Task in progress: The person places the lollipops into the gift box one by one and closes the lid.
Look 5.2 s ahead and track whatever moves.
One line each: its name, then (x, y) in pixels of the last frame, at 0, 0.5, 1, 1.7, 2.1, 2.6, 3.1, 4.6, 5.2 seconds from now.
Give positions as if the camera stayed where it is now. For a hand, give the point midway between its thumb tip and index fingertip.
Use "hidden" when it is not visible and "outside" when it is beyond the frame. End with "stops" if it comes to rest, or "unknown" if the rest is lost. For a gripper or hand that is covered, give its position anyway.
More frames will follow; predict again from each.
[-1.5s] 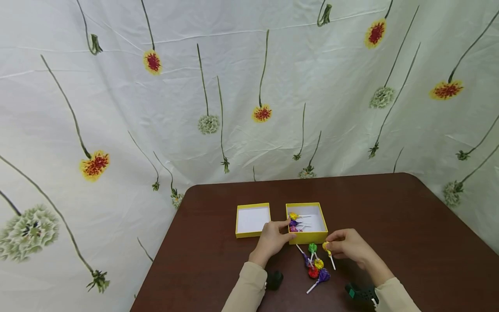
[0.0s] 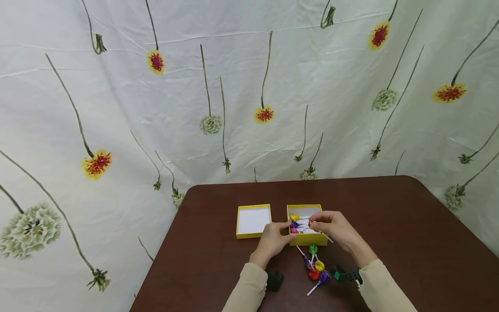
yellow lollipop: (312, 224) (306, 220) (300, 227) (294, 229) stops
right hand: (300, 221) (294, 218) (287, 224) (283, 229) (284, 229) (289, 222) (308, 231) (302, 251) (305, 244)

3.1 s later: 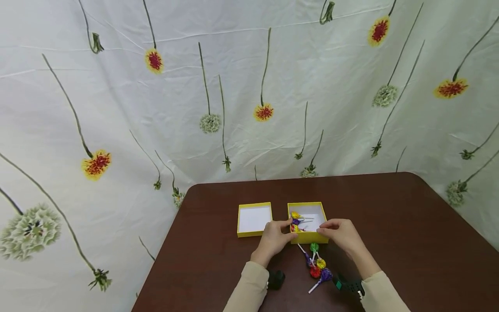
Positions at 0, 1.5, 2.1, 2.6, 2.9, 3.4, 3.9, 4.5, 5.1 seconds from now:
green lollipop: (314, 247) (314, 248) (316, 241) (316, 232) (315, 228) (314, 220) (310, 216) (306, 218) (299, 218)
right hand: (309, 229) (303, 249) (306, 242) (304, 231) (304, 225) (303, 216) (299, 213) (294, 218) (288, 217)

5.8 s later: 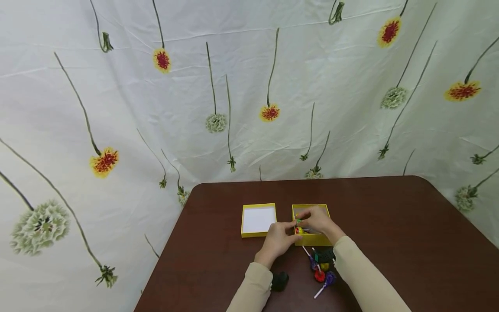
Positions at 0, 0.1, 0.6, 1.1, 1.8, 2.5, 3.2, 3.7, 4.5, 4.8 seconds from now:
yellow lollipop: (324, 267) (324, 267) (324, 267) (324, 267) (324, 267) (326, 265) (327, 257) (330, 246) (336, 226) (336, 220)
right hand: (287, 222) (287, 222) (286, 220) (292, 215) (314, 243) (311, 265) (313, 256) (315, 243) (322, 222) (321, 216)

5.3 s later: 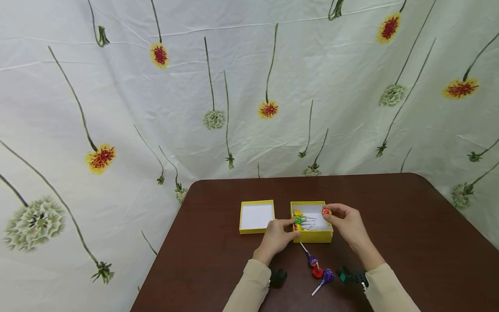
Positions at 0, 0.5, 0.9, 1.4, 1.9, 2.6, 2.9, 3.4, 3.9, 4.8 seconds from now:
yellow lollipop: (327, 212) (314, 208) (306, 207) (299, 209) (296, 213) stops
right hand: (313, 210) (303, 207) (295, 207) (288, 208) (287, 211) (288, 209) (293, 213) (305, 231) (302, 251) (302, 261)

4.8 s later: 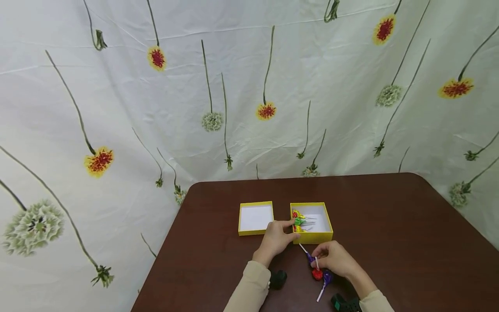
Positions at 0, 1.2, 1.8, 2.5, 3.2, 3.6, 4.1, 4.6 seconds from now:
purple lollipop: (313, 261) (325, 252) (329, 240) (322, 223) (310, 218) (305, 219) (304, 222) (304, 224)
right hand: (301, 262) (316, 251) (318, 236) (310, 221) (298, 218) (294, 218) (292, 220) (291, 224)

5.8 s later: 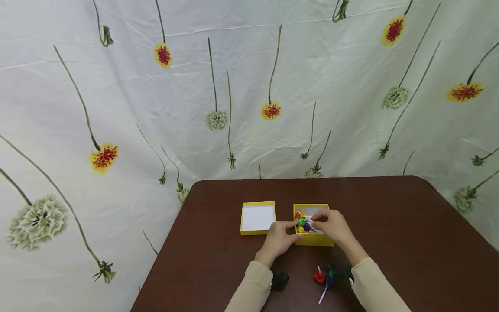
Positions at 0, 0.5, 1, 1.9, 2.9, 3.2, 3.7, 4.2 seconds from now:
purple lollipop: (329, 280) (329, 280) (330, 278) (333, 279) (342, 252) (340, 242) (329, 231) (316, 224)
right hand: (301, 222) (313, 241) (319, 271) (320, 276) (329, 248) (324, 240) (314, 230) (305, 225)

